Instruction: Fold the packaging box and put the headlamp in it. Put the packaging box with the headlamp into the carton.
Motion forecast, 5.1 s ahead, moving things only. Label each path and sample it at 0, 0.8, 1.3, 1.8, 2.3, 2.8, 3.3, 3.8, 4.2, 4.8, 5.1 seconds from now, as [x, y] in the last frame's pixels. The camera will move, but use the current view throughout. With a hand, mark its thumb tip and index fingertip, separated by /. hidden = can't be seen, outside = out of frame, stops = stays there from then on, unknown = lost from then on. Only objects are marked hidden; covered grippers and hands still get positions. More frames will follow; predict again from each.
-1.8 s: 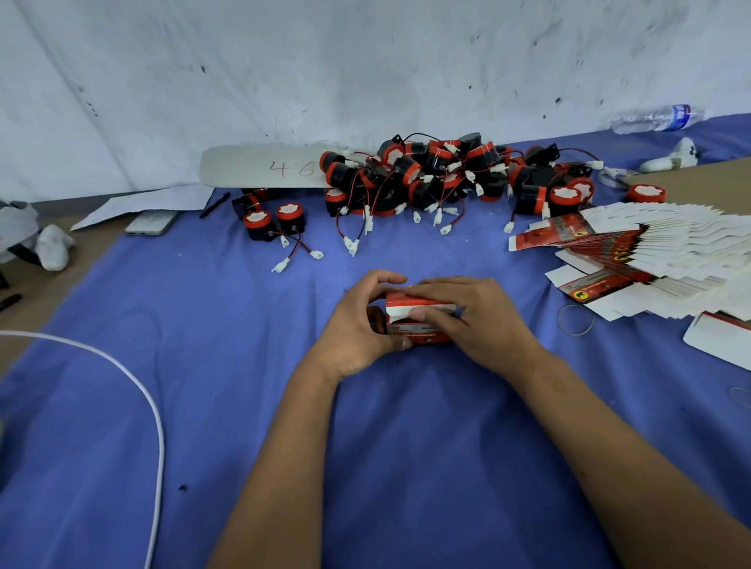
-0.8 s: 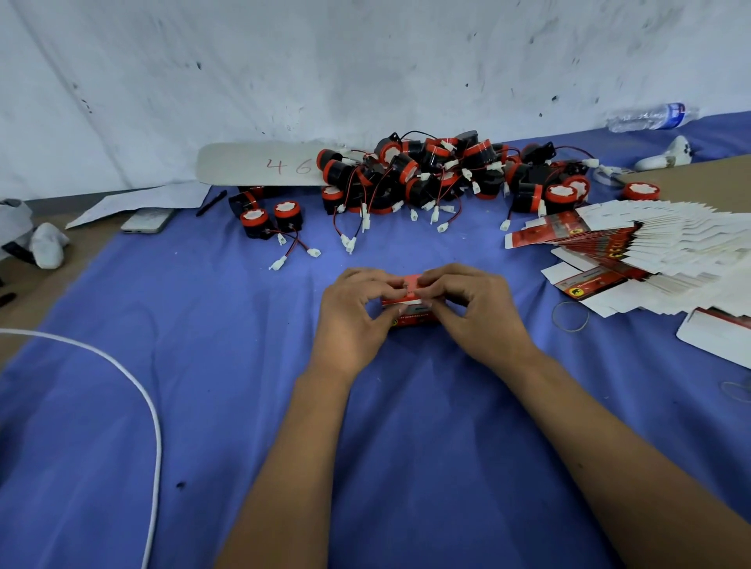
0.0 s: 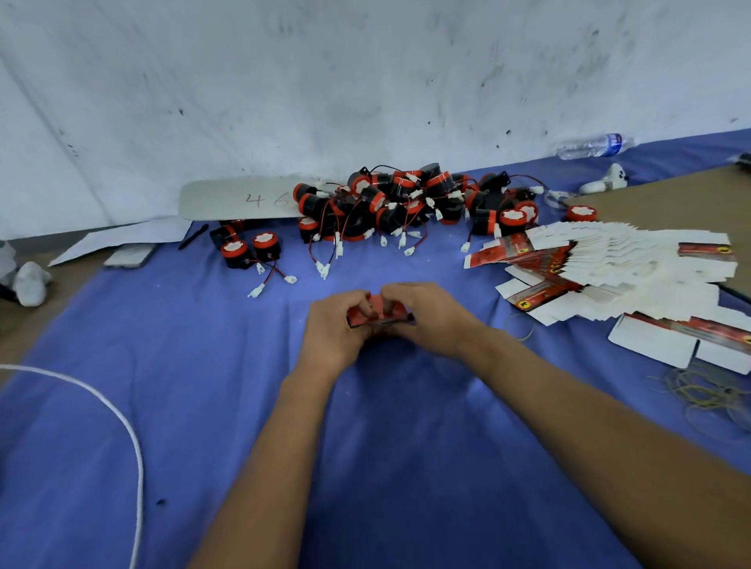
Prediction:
red packaging box: [378, 312] outside hidden hidden hidden hidden hidden hidden hidden hidden hidden
red packaging box: [501, 250] [501, 250] [501, 250] [501, 250] [517, 246] [449, 234] [366, 321] [364, 314] [398, 289] [361, 298] [376, 300]
left hand: [371, 330]/[368, 322] outside outside [729, 247]/[746, 228] [522, 271]/[519, 268] [408, 231]/[432, 229] [339, 314]/[346, 312] [317, 297]/[325, 295] [402, 334]/[363, 256] [371, 291]/[363, 280] [384, 301]/[363, 273]
right hand: [389, 325]/[396, 315] outside outside outside [538, 255]/[527, 246] [503, 218]/[493, 221] [350, 336]/[375, 272] [355, 342]/[374, 264] [411, 269]/[387, 277] [391, 274]/[359, 286] [372, 302]/[371, 281]

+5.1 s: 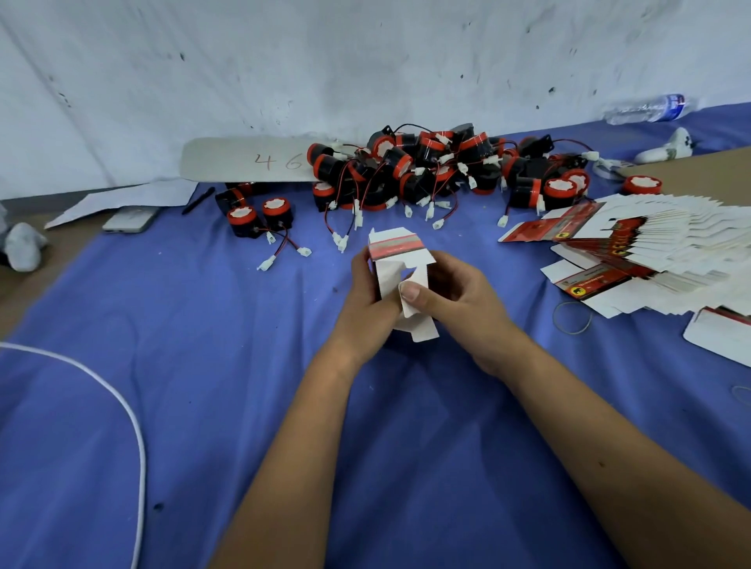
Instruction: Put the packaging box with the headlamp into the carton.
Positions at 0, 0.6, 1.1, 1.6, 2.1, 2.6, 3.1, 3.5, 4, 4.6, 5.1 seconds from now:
red packaging box: [402, 279] [413, 283] [414, 282] [393, 267] [404, 270] [451, 271] [444, 274] [423, 269] [423, 273] [428, 282] [438, 260]
left hand: [414, 282]/[389, 247] [401, 273]/[409, 228] [405, 252]/[414, 239] [378, 255]/[393, 232] [376, 255]/[395, 241] [434, 288]/[451, 241] [442, 292]/[445, 247] [412, 263]/[423, 252] [431, 307]/[407, 226] [427, 311]/[418, 243] [409, 316]/[405, 256]
right hand: [403, 283]/[400, 258] [416, 275]/[409, 262] [416, 281]/[396, 259] [403, 291]/[403, 237] [409, 273]/[421, 226] [465, 245]/[440, 235] [461, 242]/[460, 206] [441, 247]/[415, 218] [426, 265]/[422, 247] [426, 275]/[432, 253] [419, 301]/[438, 270]

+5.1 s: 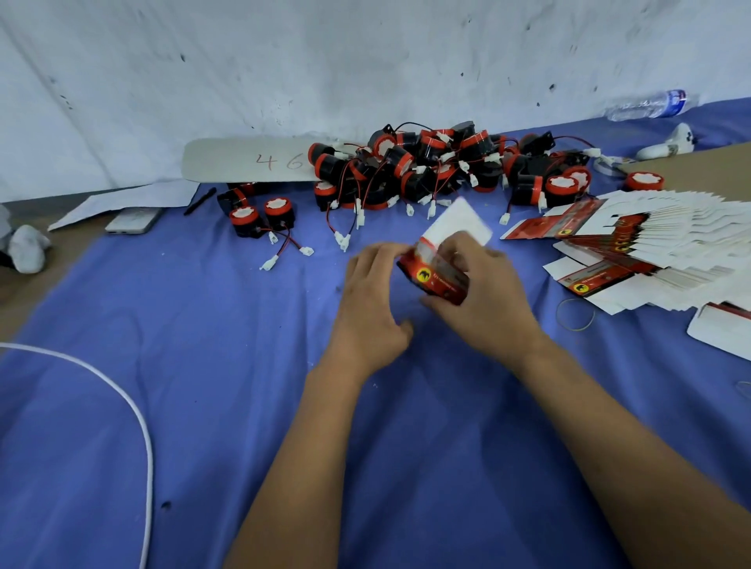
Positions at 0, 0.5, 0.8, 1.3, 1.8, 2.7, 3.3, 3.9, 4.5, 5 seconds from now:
red packaging box: [441, 258] [393, 259] [390, 229] [381, 235] [369, 275] [383, 281] [380, 281] [390, 291] [399, 283] [390, 279]
red and black headlamp: hidden hidden hidden [437, 203] [463, 242] [418, 260] [453, 210] [395, 266] [392, 282] hidden
red and black headlamp: hidden hidden hidden [420, 224] [350, 254] stops
left hand: [412, 314]/[408, 255] [360, 272]/[366, 241] [360, 243]/[364, 212] [353, 255]/[352, 224] [344, 290]/[335, 259] [369, 287]/[355, 255] [352, 279]/[348, 254] [370, 277]/[377, 254] [388, 273]/[372, 250] [394, 290]/[380, 260]
right hand: [422, 299]/[441, 268] [427, 252]/[417, 250] [436, 228]/[424, 204] [426, 273]/[440, 279] [456, 256]/[481, 215] [403, 252]/[387, 250] [436, 213]/[439, 210] [401, 289]/[409, 249] [449, 262]/[445, 245] [401, 269]/[402, 266]

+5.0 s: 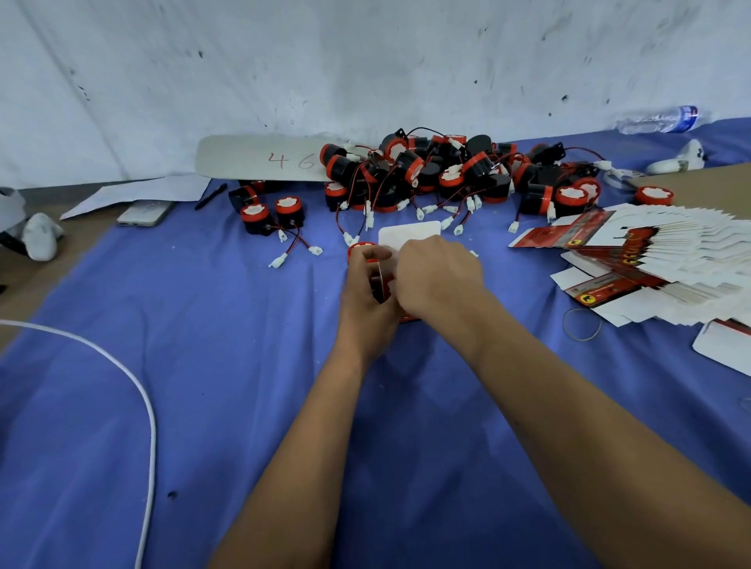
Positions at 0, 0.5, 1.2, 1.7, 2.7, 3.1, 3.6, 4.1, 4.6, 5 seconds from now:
red packaging box: [399, 282] [421, 299] [425, 294] [406, 279] [414, 287] [413, 286] [417, 283] [432, 287] [431, 297] [429, 307]
red and black headlamp: hidden hidden [419, 288] hidden hidden hidden hidden [438, 287] hidden hidden
left hand: [403, 293]/[389, 263] [406, 305]/[400, 263] [411, 286]/[382, 252] [416, 283]/[389, 262] [410, 283]/[405, 275] [414, 318]/[414, 276] [396, 270]/[417, 268] [418, 272]/[417, 277] [414, 288]/[423, 264] [403, 288]/[428, 275]
right hand: [411, 272]/[411, 270] [406, 279]/[418, 266] [444, 264]/[439, 257] [427, 259]/[412, 260] [397, 260]/[403, 280] [402, 280]/[403, 290] [416, 296]/[413, 309] [466, 239]/[457, 258] [438, 287]/[435, 263] [437, 321]/[428, 288]

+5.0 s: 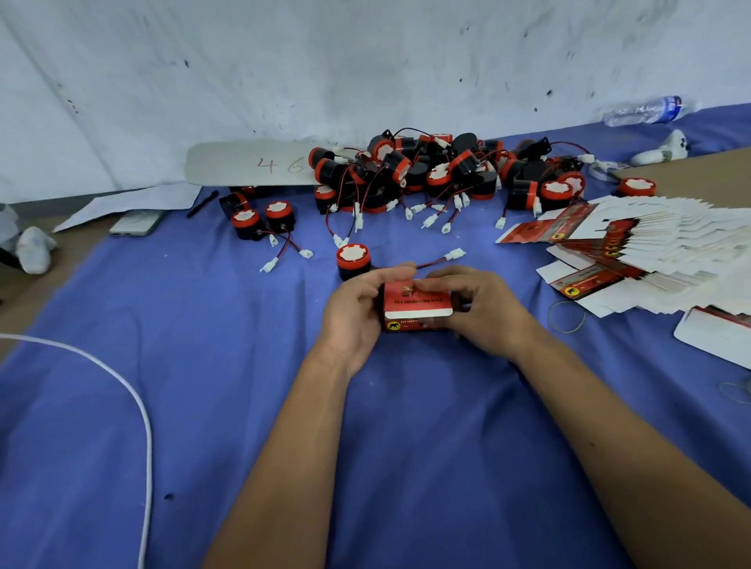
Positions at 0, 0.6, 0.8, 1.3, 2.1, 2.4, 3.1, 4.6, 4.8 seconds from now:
left hand: [390, 287]/[414, 273] [410, 321]/[406, 290] [411, 333]/[401, 285] [410, 334]/[403, 280] [411, 332]/[398, 274] [400, 331]/[396, 290] [391, 301]/[397, 281] [393, 312]/[398, 297] [391, 317]/[408, 298]
right hand: [425, 318]/[415, 286] [417, 319]/[414, 290] [415, 319]/[410, 286] [409, 308]/[405, 285] [414, 305]/[398, 280] [422, 302]/[415, 289] [428, 299]/[424, 293] [414, 313]/[408, 305] [415, 330]/[407, 305]

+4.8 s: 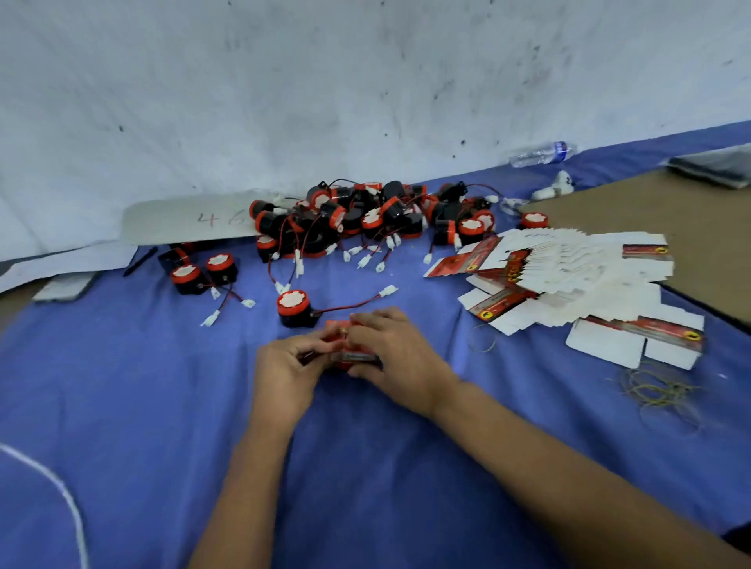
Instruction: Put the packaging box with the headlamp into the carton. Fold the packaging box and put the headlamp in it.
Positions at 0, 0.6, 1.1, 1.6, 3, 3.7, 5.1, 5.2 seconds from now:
red packaging box: [347, 348] outside hidden hidden hidden hidden hidden hidden
red packaging box: [464, 259] [464, 259] [464, 259] [464, 259] [349, 353] [329, 345] [342, 311] [341, 309]
left hand: [330, 357]/[342, 338] outside outside [586, 237]/[590, 214] [311, 341]/[318, 340] [312, 334]/[320, 328] [338, 294]/[319, 272] [325, 290]/[317, 270]
right hand: [351, 367]/[343, 344] outside outside [646, 228]/[637, 231] [376, 316]/[361, 303] [320, 404]/[334, 292] [344, 339]/[336, 299] [342, 346]/[333, 306]

